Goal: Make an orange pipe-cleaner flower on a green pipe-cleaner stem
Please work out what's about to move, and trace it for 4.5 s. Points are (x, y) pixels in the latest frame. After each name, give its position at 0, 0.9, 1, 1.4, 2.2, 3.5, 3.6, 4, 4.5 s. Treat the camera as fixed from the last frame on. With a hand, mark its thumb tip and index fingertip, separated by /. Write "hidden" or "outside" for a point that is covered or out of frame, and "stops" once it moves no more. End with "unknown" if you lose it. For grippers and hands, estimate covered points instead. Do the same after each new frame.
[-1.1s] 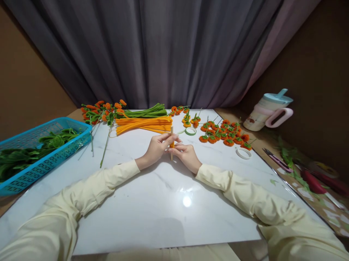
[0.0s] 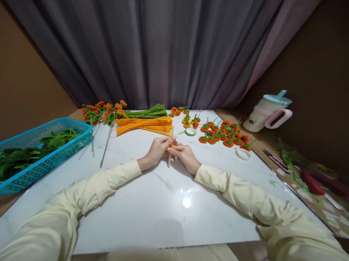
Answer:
thin wooden stick: (171, 147) (170, 148) (170, 148) (170, 147) (172, 142) (172, 140) stops
right hand: (167, 148)/(171, 159) (165, 148)/(165, 155) (166, 148)/(165, 154) (166, 148)/(166, 151) (170, 149)/(175, 131) (172, 150)/(172, 132) (172, 150)/(172, 132) (172, 150)/(171, 134) (172, 150)/(173, 131)

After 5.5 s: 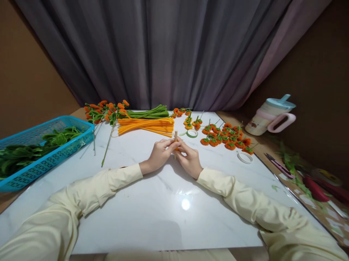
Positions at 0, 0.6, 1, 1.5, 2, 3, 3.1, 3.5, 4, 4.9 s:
coiled orange pipe cleaner: (176, 150) (176, 148) (176, 148) (178, 145) (178, 141) stops

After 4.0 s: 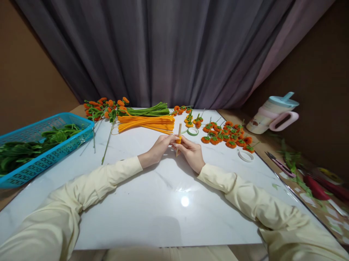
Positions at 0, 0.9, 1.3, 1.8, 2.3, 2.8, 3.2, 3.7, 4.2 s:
thin wooden stick: (179, 140) (179, 139) (177, 141) (170, 140) (163, 142) (172, 160) (177, 172) (179, 179) (186, 175)
coiled orange pipe cleaner: (179, 140) (179, 139) (177, 137) (170, 137) (162, 138) hidden hidden hidden hidden
left hand: (179, 138)/(182, 142) (179, 137)/(181, 142) (173, 130)/(179, 137) (172, 127)/(174, 131) (160, 114)/(166, 122) (172, 166)/(164, 168) (165, 173)/(162, 179) (168, 179)/(160, 186) (167, 170)/(155, 178)
right hand: (176, 144)/(173, 136) (176, 143)/(173, 137) (174, 143)/(172, 134) (173, 141)/(168, 140) (169, 153)/(168, 152) (177, 162)/(173, 164) (182, 174)/(177, 176) (189, 182)/(184, 185) (206, 176)/(207, 183)

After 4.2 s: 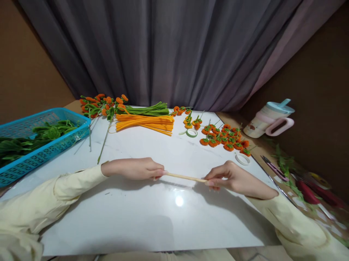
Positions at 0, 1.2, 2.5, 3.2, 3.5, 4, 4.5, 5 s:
thin wooden stick: (185, 178) (181, 155) stops
left hand: (167, 172)/(153, 180) (177, 169)/(175, 171) (172, 169)/(176, 173) (175, 171)/(176, 177) (174, 171)/(176, 177) (174, 172)/(176, 178) (177, 171)/(177, 180) (177, 170)/(172, 180)
right hand: (205, 179)/(206, 186) (182, 166)/(180, 166) (182, 172)/(176, 173) (183, 170)/(176, 171) (183, 170)/(177, 172) (182, 170)/(176, 172) (180, 171)/(178, 174) (178, 173)/(177, 172)

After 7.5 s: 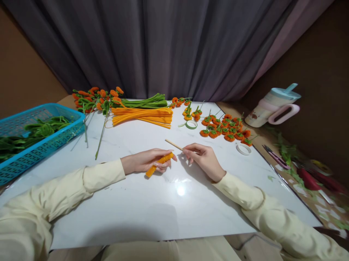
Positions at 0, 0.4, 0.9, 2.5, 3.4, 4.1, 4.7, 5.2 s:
coiled orange pipe cleaner: (160, 162) (159, 164) (157, 164) (153, 162) (154, 160) (156, 160) (157, 157) (147, 131)
green pipe cleaner: hidden hidden hidden (199, 130) (198, 132) (211, 136) (181, 138) (159, 143)
left hand: (171, 152)/(177, 161) (171, 152)/(175, 161) (171, 153)/(175, 159) (160, 160)/(166, 168) (163, 159)/(168, 166) (166, 158)/(169, 165) (163, 153)/(171, 152) (148, 117)/(148, 120)
right hand: (184, 150)/(184, 152) (188, 145)/(184, 146) (143, 103)/(141, 105) (208, 127)/(209, 127) (201, 133)/(191, 130) (179, 147)/(173, 151) (182, 139)/(177, 145) (164, 147)/(164, 149)

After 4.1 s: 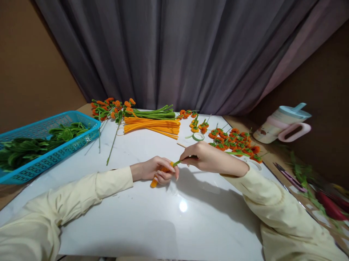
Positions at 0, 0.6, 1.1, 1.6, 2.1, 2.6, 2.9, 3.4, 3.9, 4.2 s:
coiled orange pipe cleaner: (162, 172) (164, 169) (155, 142) (156, 146) (158, 143) (158, 144) (157, 141) (157, 145) (158, 148) (158, 149)
green pipe cleaner: (218, 152) (188, 152) (167, 155) (164, 160) (164, 155) (191, 195) (189, 194) (187, 200) (185, 208) (185, 207)
left hand: (172, 171)/(175, 178) (170, 165)/(178, 165) (157, 128)/(158, 132) (158, 133)/(155, 138) (160, 129)/(157, 135) (160, 130)/(158, 136) (156, 125)/(157, 132) (158, 129)/(153, 137) stops
right hand: (185, 160)/(179, 164) (189, 153)/(184, 158) (172, 159)/(171, 162) (167, 165)/(170, 170) (163, 158)/(165, 164) (161, 159)/(164, 166) (162, 156)/(163, 164) (161, 161)/(163, 172) (157, 165)/(157, 175) (158, 162)/(157, 171)

